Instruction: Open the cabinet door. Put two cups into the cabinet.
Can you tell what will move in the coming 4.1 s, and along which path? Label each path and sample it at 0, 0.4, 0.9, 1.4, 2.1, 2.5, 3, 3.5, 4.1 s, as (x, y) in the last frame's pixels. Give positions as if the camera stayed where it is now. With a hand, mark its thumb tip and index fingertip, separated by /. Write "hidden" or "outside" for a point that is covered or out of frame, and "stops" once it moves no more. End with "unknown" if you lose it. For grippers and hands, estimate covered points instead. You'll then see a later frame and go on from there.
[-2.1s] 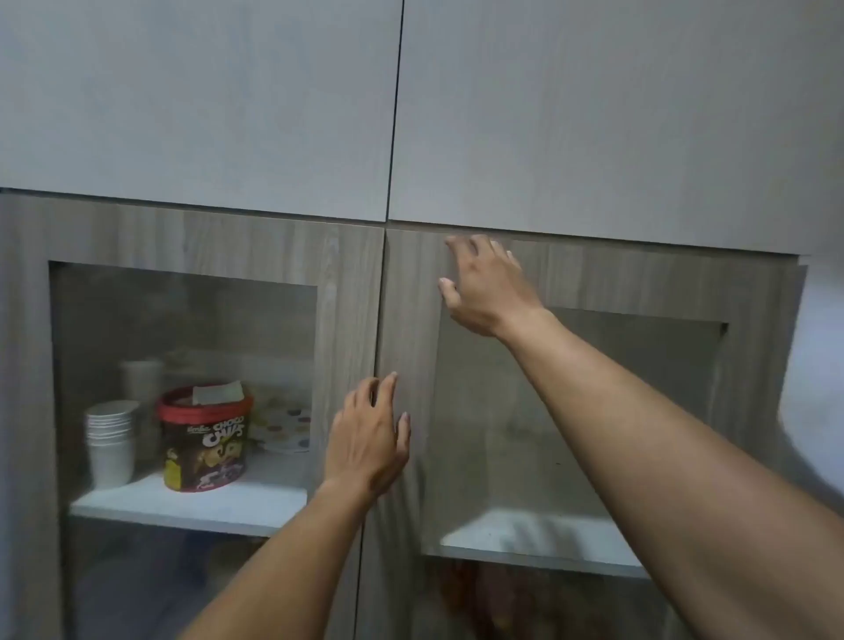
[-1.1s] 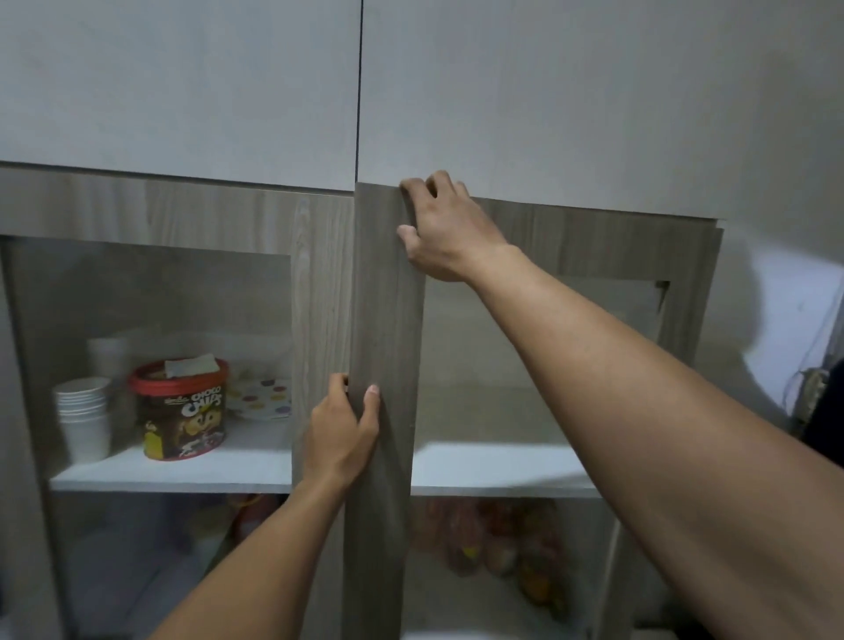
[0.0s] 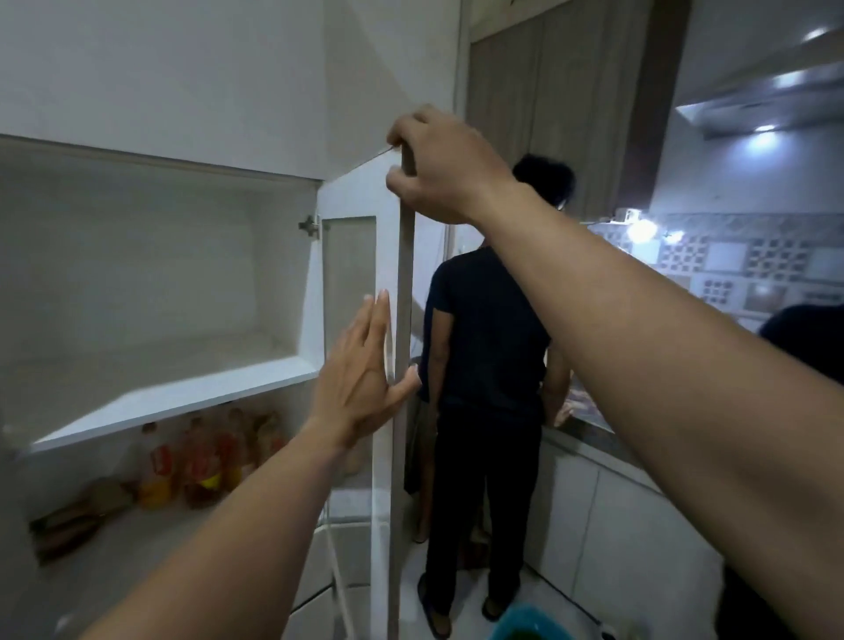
glass-paned wooden cabinet door: (363, 402) (414, 391) (431, 372) (436, 366) (454, 364) (381, 354) stops
left hand: (419, 362)/(381, 288) (521, 347)/(487, 282) (556, 330)/(525, 279) (563, 319)/(534, 275) (416, 277)/(401, 246) (192, 323)/(161, 286) outside unknown
right hand: (394, 167)/(395, 145) (522, 188)/(522, 154) (569, 209)/(567, 166) (579, 214)/(575, 171) (451, 222)/(448, 188) (245, 277)/(242, 241) outside outside outside

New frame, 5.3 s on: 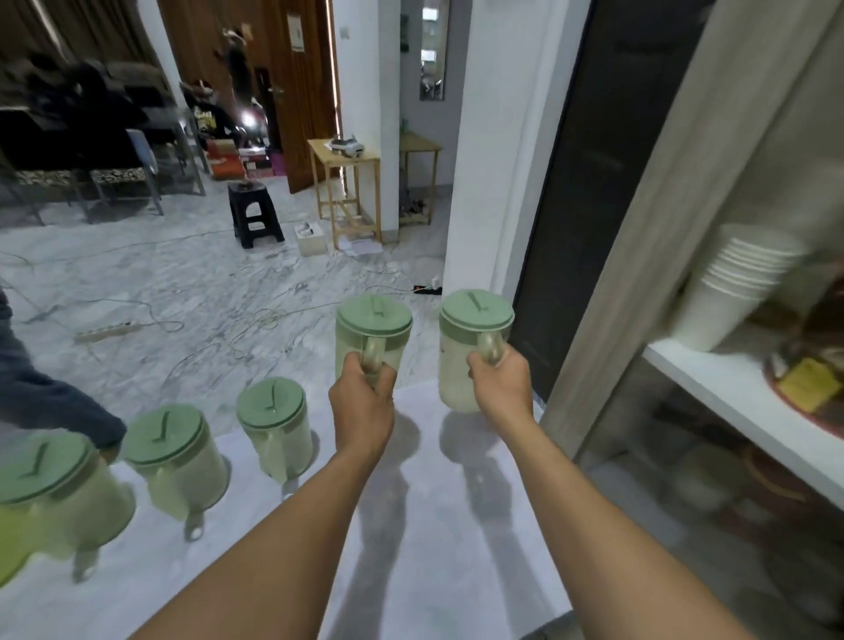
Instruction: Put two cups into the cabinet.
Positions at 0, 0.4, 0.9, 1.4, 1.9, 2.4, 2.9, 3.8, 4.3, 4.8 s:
pale green lidded cup: (472, 350) (541, 337) hidden hidden hidden hidden hidden hidden hidden hidden
pale green lidded cup: (372, 350) (351, 289) hidden hidden hidden hidden hidden hidden hidden hidden
left hand: (383, 366)/(376, 379) (364, 309)/(356, 323) unknown
right hand: (473, 359)/(474, 364) (551, 337)/(542, 347) unknown

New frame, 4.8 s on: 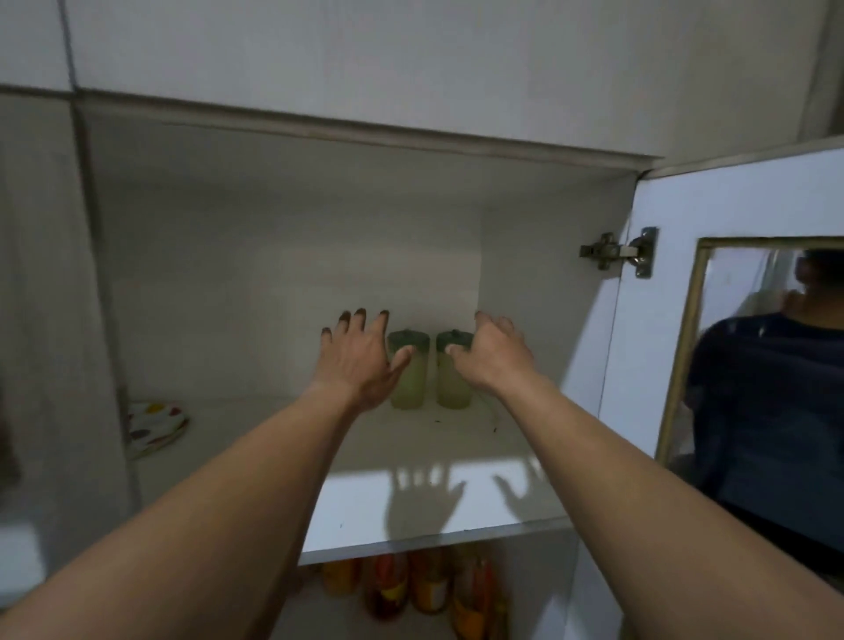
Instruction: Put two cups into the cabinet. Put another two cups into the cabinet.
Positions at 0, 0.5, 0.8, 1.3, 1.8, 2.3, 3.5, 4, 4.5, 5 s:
left hand: (411, 340)/(380, 303) (153, 327)/(117, 257) outside unknown
right hand: (449, 344)/(479, 319) (241, 303)/(299, 258) outside unknown

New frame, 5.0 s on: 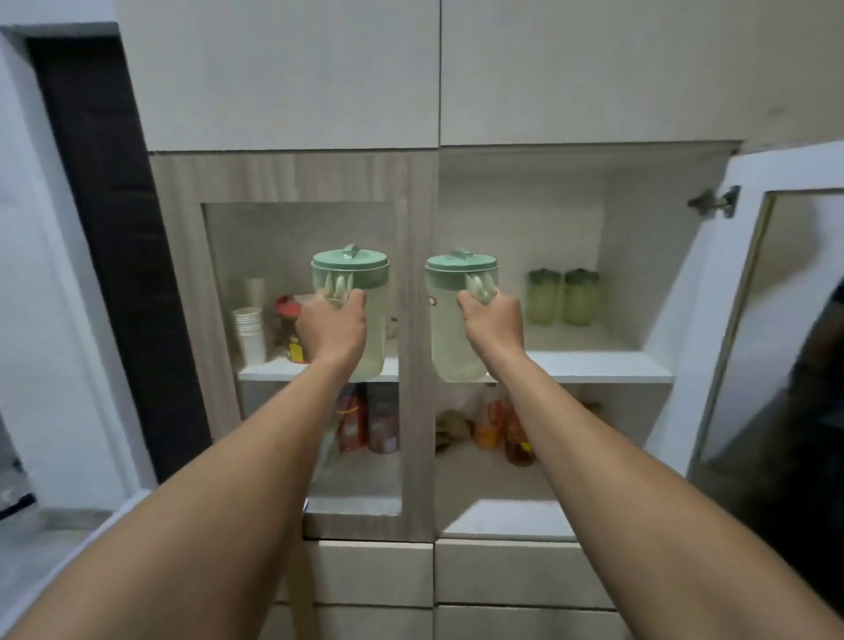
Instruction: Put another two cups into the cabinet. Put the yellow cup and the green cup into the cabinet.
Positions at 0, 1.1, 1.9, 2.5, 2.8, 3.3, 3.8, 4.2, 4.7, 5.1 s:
pale green lidded cup: (462, 315) (582, 289) (525, 302) (515, 298) stops
pale green lidded cup: (351, 313) (511, 280) (485, 290) (479, 295) (478, 294) (485, 297) stops
left hand: (355, 289)/(356, 300) (519, 263)/(518, 274) (493, 279)/(489, 285) (488, 286)/(484, 292) (488, 285)/(482, 291) (500, 279)/(478, 277) (529, 257)/(517, 239) (513, 239)/(495, 220) (362, 282)/(330, 257) (122, 393)/(61, 368)
right hand: (463, 293)/(464, 303) (586, 276)/(583, 279) (527, 294)/(531, 296) (516, 290)/(521, 291) (511, 289)/(516, 290) (511, 291)/(535, 286) (549, 265)/(553, 253) (533, 236)/(539, 225) (396, 262)/(402, 237) (183, 340)/(194, 306)

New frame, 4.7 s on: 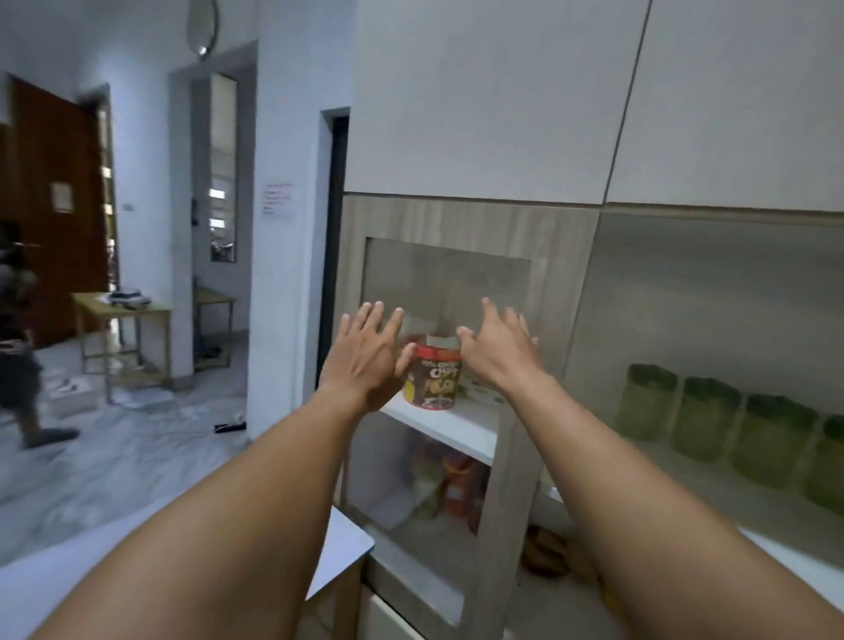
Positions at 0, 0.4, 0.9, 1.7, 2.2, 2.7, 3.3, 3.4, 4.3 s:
pale green lidded cup: hidden outside outside outside outside outside (170, 397) (212, 395) (724, 471)
large yellow lidded cup: hidden outside outside outside outside outside (59, 381) (105, 374) (560, 402)
left hand: (413, 339)/(396, 304) (156, 378)/(138, 342) outside outside outside outside (82, 353)/(68, 381) (131, 343)/(121, 371) (577, 359)/(574, 388)
right hand: (464, 327)/(490, 300) (222, 347)/(258, 320) outside outside outside outside (215, 381)/(218, 390) (258, 378)/(254, 390) (746, 443)/(743, 455)

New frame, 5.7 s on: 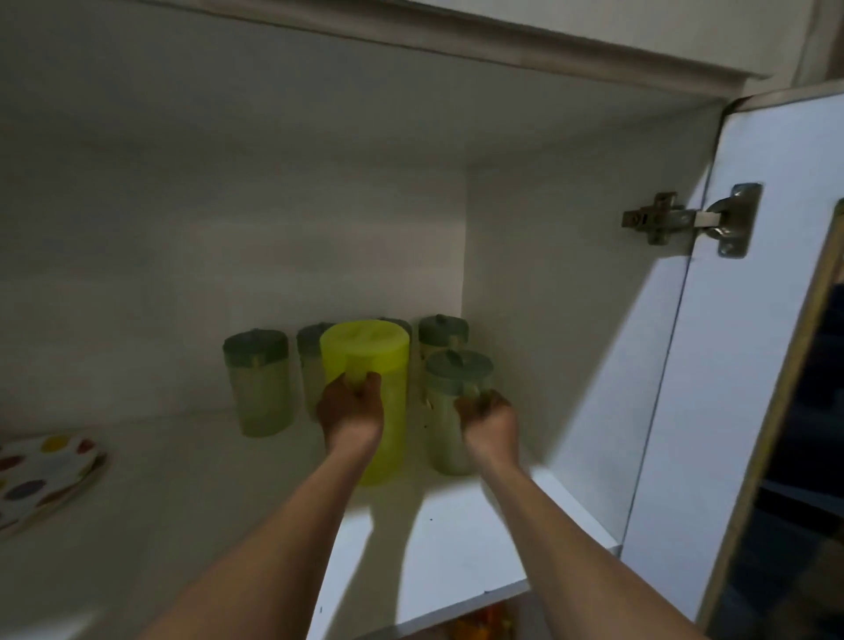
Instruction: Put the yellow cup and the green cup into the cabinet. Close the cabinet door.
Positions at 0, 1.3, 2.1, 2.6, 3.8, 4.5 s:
pale green lidded cup: (458, 410) (452, 430) stops
large yellow lidded cup: (365, 399) (328, 468) stops
left hand: (367, 370)/(364, 395) (431, 360)/(413, 317) unknown
right hand: (462, 404)/(463, 409) (531, 413)/(552, 363) unknown

